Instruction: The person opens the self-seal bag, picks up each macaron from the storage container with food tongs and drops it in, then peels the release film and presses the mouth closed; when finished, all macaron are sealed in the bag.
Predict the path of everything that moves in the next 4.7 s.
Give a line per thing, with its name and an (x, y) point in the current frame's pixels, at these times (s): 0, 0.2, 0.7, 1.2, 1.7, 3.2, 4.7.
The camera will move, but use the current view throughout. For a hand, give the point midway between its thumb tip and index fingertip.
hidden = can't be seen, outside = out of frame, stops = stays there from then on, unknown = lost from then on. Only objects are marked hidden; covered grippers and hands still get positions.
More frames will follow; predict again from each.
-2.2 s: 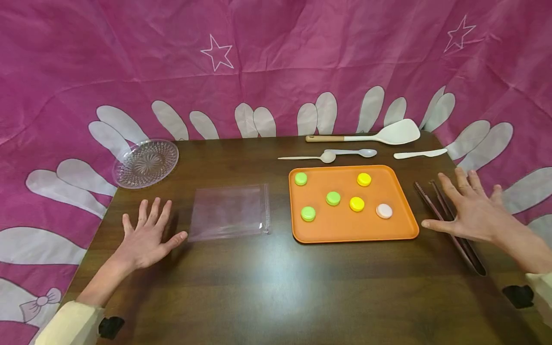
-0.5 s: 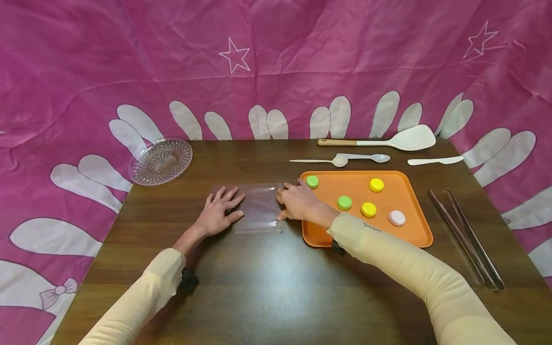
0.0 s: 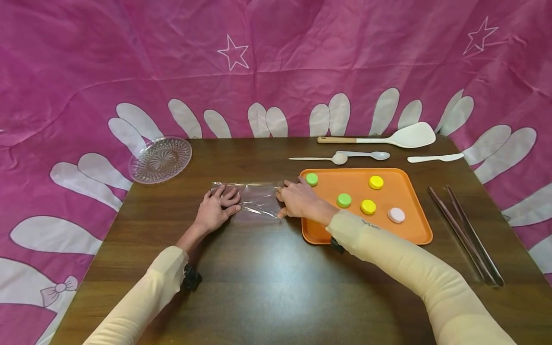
metal food tongs: (466, 235) (466, 235) (466, 235) (466, 235) (466, 235) (471, 230) (473, 248)
right hand: (274, 206) (274, 207) (274, 207) (293, 195) (420, 196) (463, 219) (452, 241)

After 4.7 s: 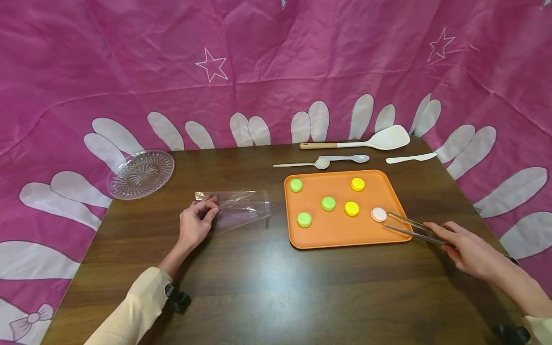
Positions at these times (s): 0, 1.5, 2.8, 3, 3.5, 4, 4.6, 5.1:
metal food tongs: (448, 241) (419, 222) (290, 204) (283, 204) (274, 206) (267, 210) (268, 209) (298, 205)
pale pink macaron: (379, 215) (357, 204) (241, 209) (235, 210) (227, 207) hidden hidden hidden
right hand: (431, 236) (402, 219) (282, 204) (275, 205) (266, 205) (260, 207) (262, 206) (287, 204)

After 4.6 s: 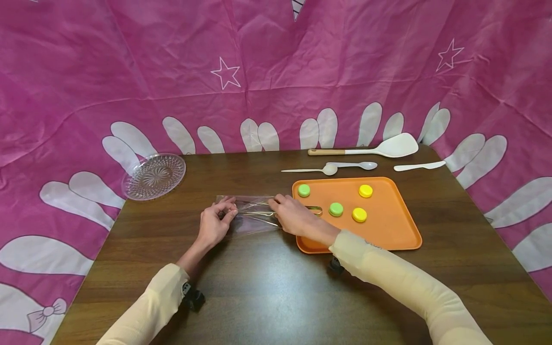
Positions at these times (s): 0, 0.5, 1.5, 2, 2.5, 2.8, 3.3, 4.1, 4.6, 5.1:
metal food tongs: (278, 212) (307, 208) (377, 203) (421, 208) (429, 210) (425, 209) (422, 208) (423, 208) (412, 206) (391, 206)
yellow macaron: (365, 191) (365, 191) (365, 191) (365, 191) (365, 191) (365, 191) (365, 191) (366, 191) (354, 191) (334, 195)
right hand: (270, 209) (295, 208) (364, 203) (406, 206) (413, 208) (409, 206) (407, 205) (409, 206) (398, 206) (378, 205)

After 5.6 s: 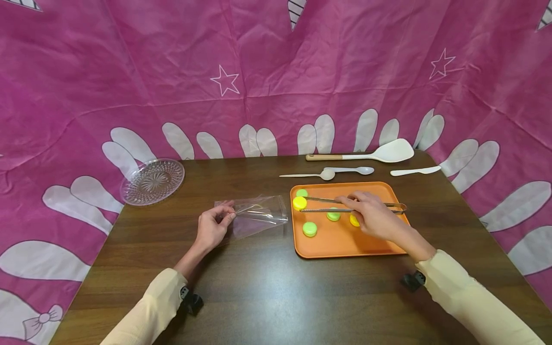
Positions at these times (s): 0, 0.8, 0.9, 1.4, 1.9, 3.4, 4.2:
metal food tongs: (354, 206) (308, 207) (303, 208) (284, 210) (276, 213) (310, 211) (405, 214)
yellow macaron: (299, 203) (258, 213) (254, 215) (237, 223) (232, 227) hidden hidden
right hand: (342, 207) (300, 207) (296, 209) (278, 215) (270, 217) (300, 213) (393, 214)

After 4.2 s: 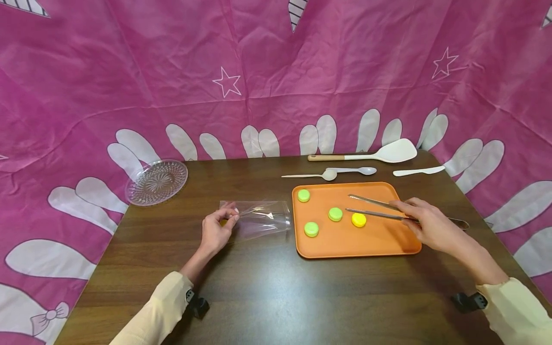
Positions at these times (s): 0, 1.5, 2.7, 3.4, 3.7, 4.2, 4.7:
metal food tongs: (407, 215) (420, 231) (419, 229) (395, 219) (380, 215) (346, 212) (310, 211)
yellow macaron: (359, 219) (359, 219) (356, 218) (335, 213) (322, 210) (291, 213) (260, 217)
right hand: (395, 214) (408, 231) (407, 230) (383, 220) (368, 216) (336, 212) (304, 211)

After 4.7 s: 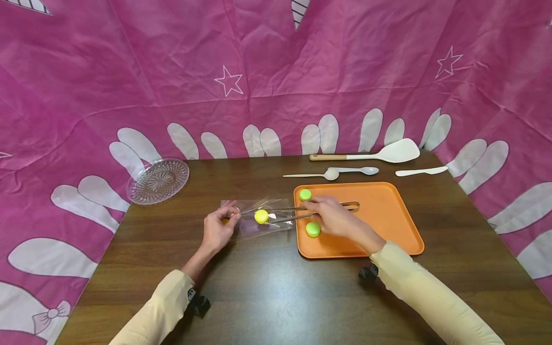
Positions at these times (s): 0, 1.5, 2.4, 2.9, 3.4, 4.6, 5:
metal food tongs: (312, 211) (290, 214) (346, 206) (373, 212) (394, 216) (394, 222) (392, 223)
yellow macaron: (261, 217) (241, 220) stops
right hand: (306, 211) (283, 215) (333, 207) (360, 212) (380, 216) (380, 223) (379, 222)

